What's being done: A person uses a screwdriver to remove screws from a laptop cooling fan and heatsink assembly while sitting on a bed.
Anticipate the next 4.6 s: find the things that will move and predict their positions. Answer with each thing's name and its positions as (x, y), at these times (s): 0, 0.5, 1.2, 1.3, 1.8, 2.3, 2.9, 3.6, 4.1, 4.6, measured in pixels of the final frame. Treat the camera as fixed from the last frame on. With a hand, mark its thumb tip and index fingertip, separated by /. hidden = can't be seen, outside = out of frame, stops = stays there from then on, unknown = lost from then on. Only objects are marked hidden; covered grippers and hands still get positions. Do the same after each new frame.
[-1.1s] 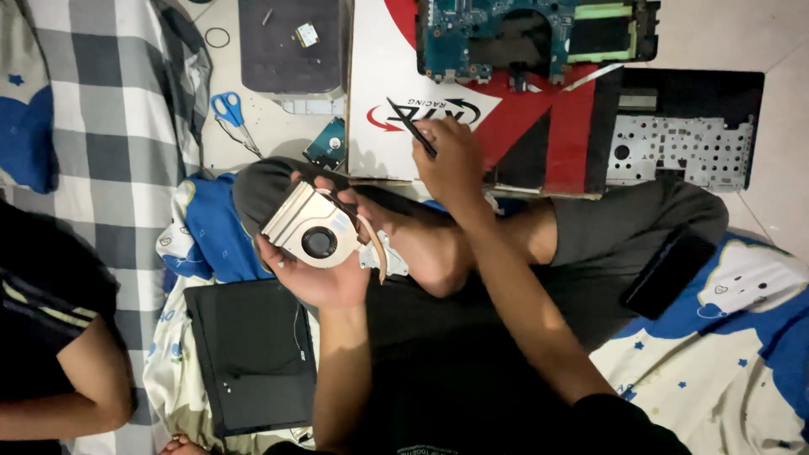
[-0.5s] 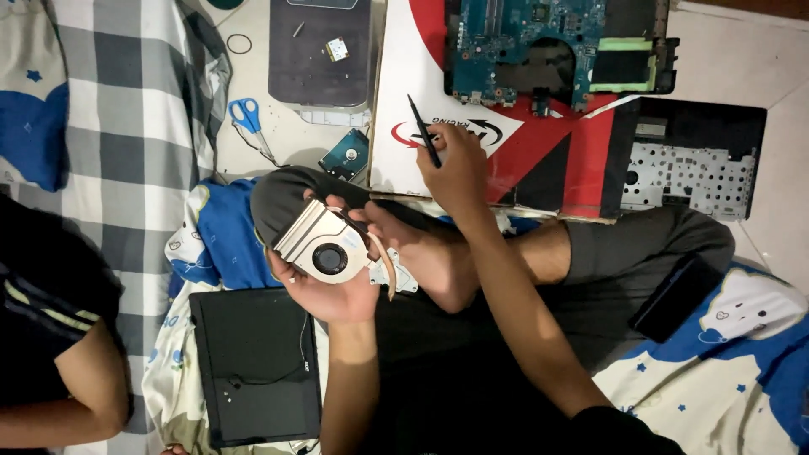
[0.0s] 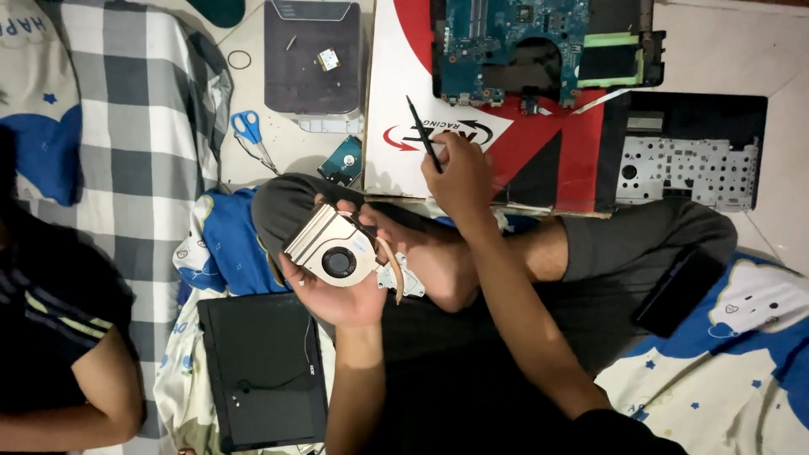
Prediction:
black screwdriver: (423, 134) (425, 116) (435, 119) (438, 133) stops
laptop cooling fan and heatsink assembly: (340, 253) (351, 256) (361, 253) (362, 250) (395, 224) (459, 271) (495, 275) (480, 251) (481, 262) (489, 261)
left hand: (281, 254)/(315, 198) (293, 254)/(328, 199) (300, 255)/(337, 196) (300, 253)/(338, 192) (321, 250)/(357, 156) (404, 251)/(447, 217) (496, 271)/(503, 251) (459, 246)/(457, 237) (476, 265)/(473, 258) (478, 270)/(478, 267)
right hand: (425, 158)/(434, 144) (416, 142)/(429, 134) (425, 158)/(439, 145) (430, 162)/(443, 147) (475, 253)/(469, 233) (533, 236)/(526, 241) (537, 247)/(535, 262) (507, 259)/(506, 234) (514, 244)/(505, 240) (518, 266)/(517, 260)

